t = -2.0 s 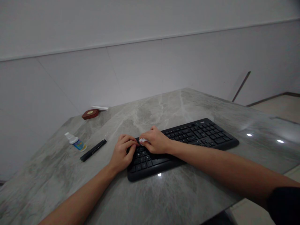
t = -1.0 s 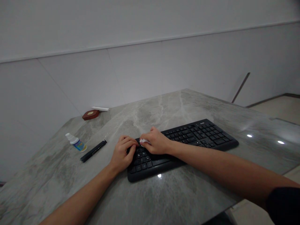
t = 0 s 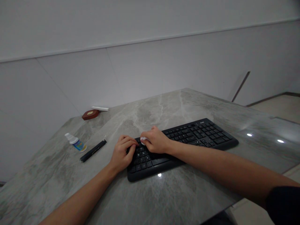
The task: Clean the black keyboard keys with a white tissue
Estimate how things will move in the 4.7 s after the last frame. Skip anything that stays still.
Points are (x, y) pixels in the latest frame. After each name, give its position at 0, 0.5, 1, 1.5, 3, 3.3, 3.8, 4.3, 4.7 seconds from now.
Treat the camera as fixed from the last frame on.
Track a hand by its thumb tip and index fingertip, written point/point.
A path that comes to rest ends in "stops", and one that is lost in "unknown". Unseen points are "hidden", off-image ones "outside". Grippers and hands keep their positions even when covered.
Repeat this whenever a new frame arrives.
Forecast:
white tissue: (143, 139) (143, 142) (143, 141) (143, 140) (144, 141) (143, 141) (149, 131) (148, 138) (147, 138)
right hand: (142, 141)/(142, 142) (142, 143)/(141, 144) (142, 143)/(141, 143) (142, 142)/(142, 143) (141, 141)/(143, 144) (141, 142)/(141, 144) (145, 132)/(146, 135) (145, 139)/(146, 141) (145, 140)/(146, 141)

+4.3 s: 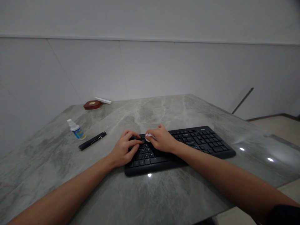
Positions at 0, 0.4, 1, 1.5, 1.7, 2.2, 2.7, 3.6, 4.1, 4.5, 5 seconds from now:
left hand: (138, 144)/(146, 143) (138, 143)/(143, 146) (139, 143)/(142, 148) (138, 142)/(142, 146) (137, 141)/(143, 143) (138, 142)/(144, 142) (137, 142)/(144, 140) (136, 140)/(142, 138) (136, 140)/(142, 139) (136, 140)/(142, 139) (137, 142)/(145, 141)

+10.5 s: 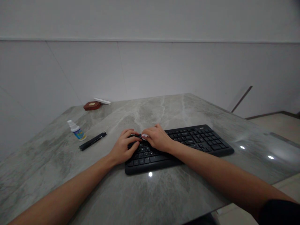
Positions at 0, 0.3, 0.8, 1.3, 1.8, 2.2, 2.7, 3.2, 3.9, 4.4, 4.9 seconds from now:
white tissue: (144, 136) (147, 137) (152, 128) (156, 129) (156, 131) (154, 133) (151, 136) (150, 135) (151, 136) (151, 135) (152, 134)
left hand: (139, 142)/(143, 142) (138, 142)/(143, 141) (141, 147)/(147, 138) (141, 149)/(149, 139) (141, 148)/(148, 140) stops
right hand: (143, 137)/(143, 138) (146, 138)/(145, 139) (150, 128)/(149, 131) (153, 127)/(155, 132) (153, 129)/(155, 134) (151, 131)/(153, 135) (149, 135)/(151, 138) (149, 135)/(150, 137) (150, 138)/(147, 138) (151, 137)/(149, 138) (151, 137)/(150, 138)

